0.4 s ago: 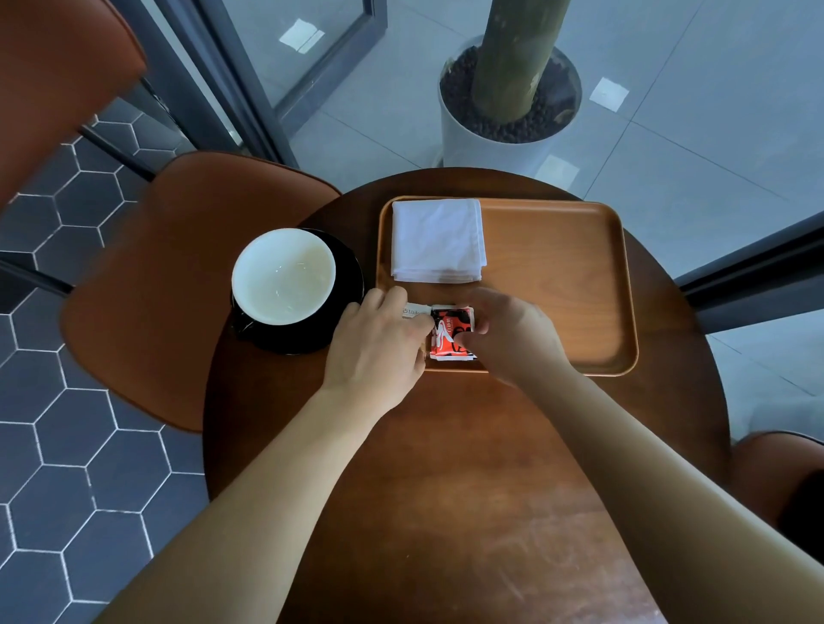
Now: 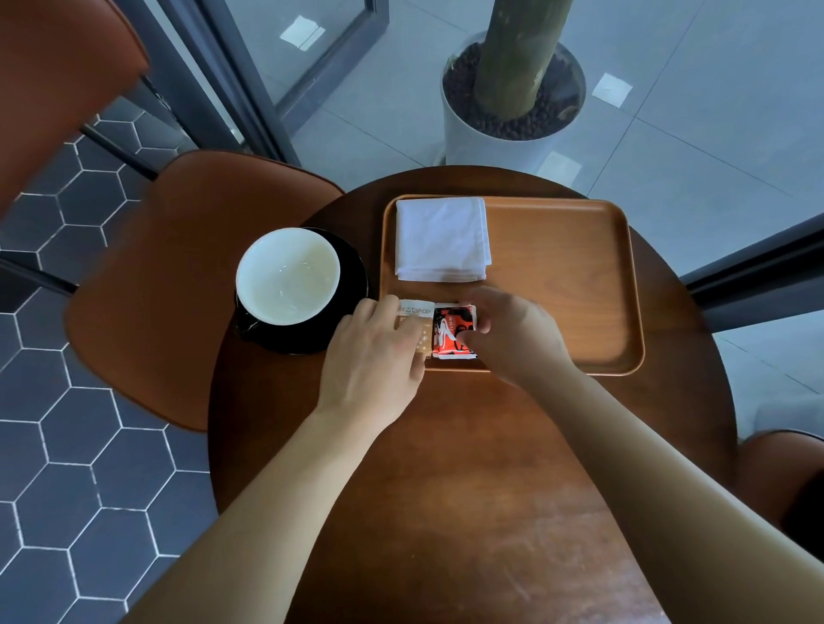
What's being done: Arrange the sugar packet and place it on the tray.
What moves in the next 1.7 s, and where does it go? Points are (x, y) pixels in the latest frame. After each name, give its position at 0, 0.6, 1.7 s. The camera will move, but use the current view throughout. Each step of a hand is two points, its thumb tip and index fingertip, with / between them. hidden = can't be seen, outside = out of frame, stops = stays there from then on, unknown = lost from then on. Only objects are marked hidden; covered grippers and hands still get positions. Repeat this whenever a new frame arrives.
left hand: (412, 352)/(410, 326) (410, 359)/(405, 337) (411, 366)/(406, 343)

